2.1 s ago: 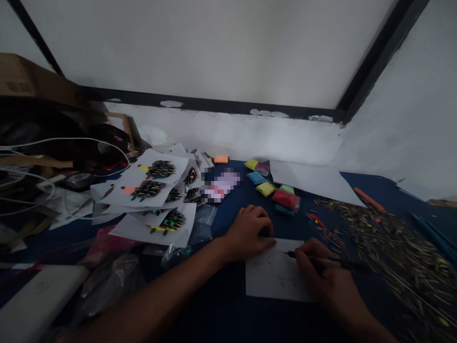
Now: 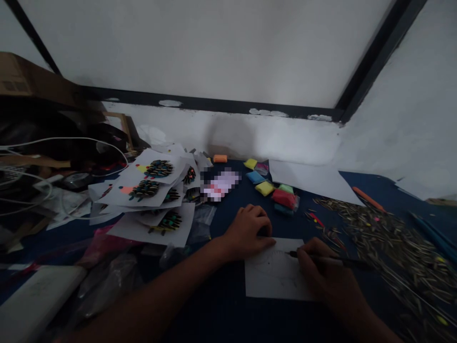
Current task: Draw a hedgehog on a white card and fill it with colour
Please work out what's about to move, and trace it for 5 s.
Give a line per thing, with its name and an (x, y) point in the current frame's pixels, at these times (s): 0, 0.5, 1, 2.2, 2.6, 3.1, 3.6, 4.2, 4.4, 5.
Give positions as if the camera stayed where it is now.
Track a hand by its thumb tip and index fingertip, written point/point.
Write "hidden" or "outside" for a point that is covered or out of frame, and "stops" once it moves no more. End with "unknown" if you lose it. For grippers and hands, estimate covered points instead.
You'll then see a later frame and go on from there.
black pen: (328, 260) (328, 261) (334, 262) (333, 263) (333, 264) (333, 264) (341, 265) (335, 264) stops
right hand: (298, 249)/(303, 264) (299, 251)/(304, 266) (303, 250)/(306, 266) (302, 250)/(305, 267) (302, 251)/(305, 266) (301, 251)/(306, 268) (309, 249)/(315, 269) (304, 250)/(307, 268) stops

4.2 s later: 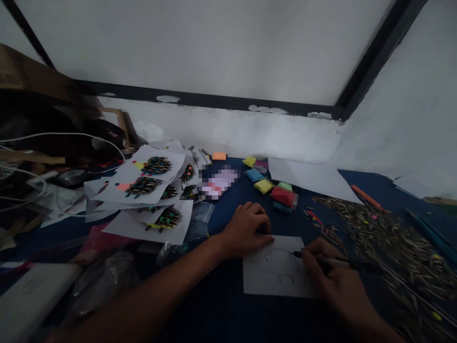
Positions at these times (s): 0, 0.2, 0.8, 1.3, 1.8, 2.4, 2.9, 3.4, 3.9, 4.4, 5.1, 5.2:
black pen: (333, 261) (333, 261) (334, 263) (339, 264) (337, 271) (318, 267) (317, 266) (316, 266) (316, 269) (324, 265) (318, 265) (318, 265)
right hand: (303, 247)/(306, 266) (302, 248)/(306, 266) (303, 249)/(308, 268) (304, 249)/(307, 266) (300, 255)/(307, 277) (289, 255)/(291, 269) stops

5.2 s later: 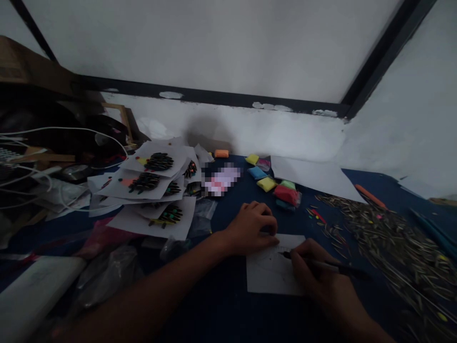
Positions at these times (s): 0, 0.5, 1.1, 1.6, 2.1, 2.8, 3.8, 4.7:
black pen: (323, 264) (325, 266) (329, 264) (326, 265) (325, 265) (334, 264) stops
right hand: (293, 252)/(295, 266) (293, 253)/(297, 268) (296, 251)/(299, 265) (294, 252)/(296, 266) (294, 254)/(297, 268) (300, 250)/(304, 268) stops

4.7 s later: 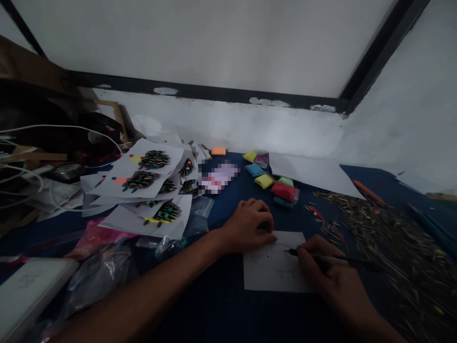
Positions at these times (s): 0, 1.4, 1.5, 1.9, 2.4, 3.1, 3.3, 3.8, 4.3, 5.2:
black pen: (331, 259) (334, 259) (335, 259) (334, 260) (337, 261) (338, 257) (339, 257) (339, 258) (345, 257) (343, 256)
right hand: (298, 247)/(300, 263) (301, 246)/(305, 264) (300, 245)/(305, 265) (300, 246)/(305, 265) (302, 246)/(309, 267) (305, 244)/(311, 264) (304, 245)/(310, 263) (305, 246)/(311, 264) (310, 245)/(314, 264) (308, 244)/(315, 263)

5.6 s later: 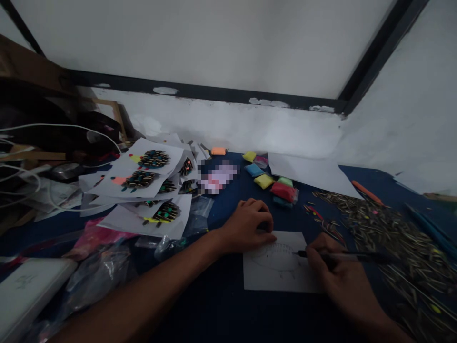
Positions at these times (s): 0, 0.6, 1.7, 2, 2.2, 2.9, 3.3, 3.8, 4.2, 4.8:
black pen: (342, 256) (341, 257) (348, 265) (324, 271) (322, 269) (321, 269) (321, 270) (324, 271) (324, 268) (322, 268)
right hand: (309, 245)/(316, 264) (308, 246)/(313, 264) (307, 250)/(314, 271) (291, 256)/(295, 272) (290, 255)/(292, 269) stops

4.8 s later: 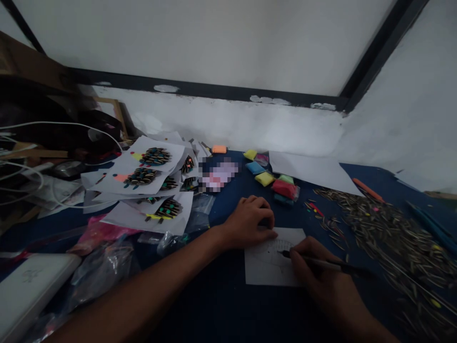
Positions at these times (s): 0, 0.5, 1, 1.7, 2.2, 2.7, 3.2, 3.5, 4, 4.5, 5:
black pen: (323, 263) (325, 264) (335, 264) (329, 262) (328, 261) (329, 263) (336, 260) (332, 260) (331, 260) (332, 261) (336, 259)
right hand: (290, 250)/(294, 264) (291, 252)/(296, 266) (297, 250)/(301, 265) (295, 248)/(298, 264) (294, 249)/(297, 263) (294, 249)/(298, 264) (299, 248)/(304, 265) (296, 247)/(301, 264) (297, 249)/(301, 264) (296, 248)/(302, 265) (301, 245)/(306, 263)

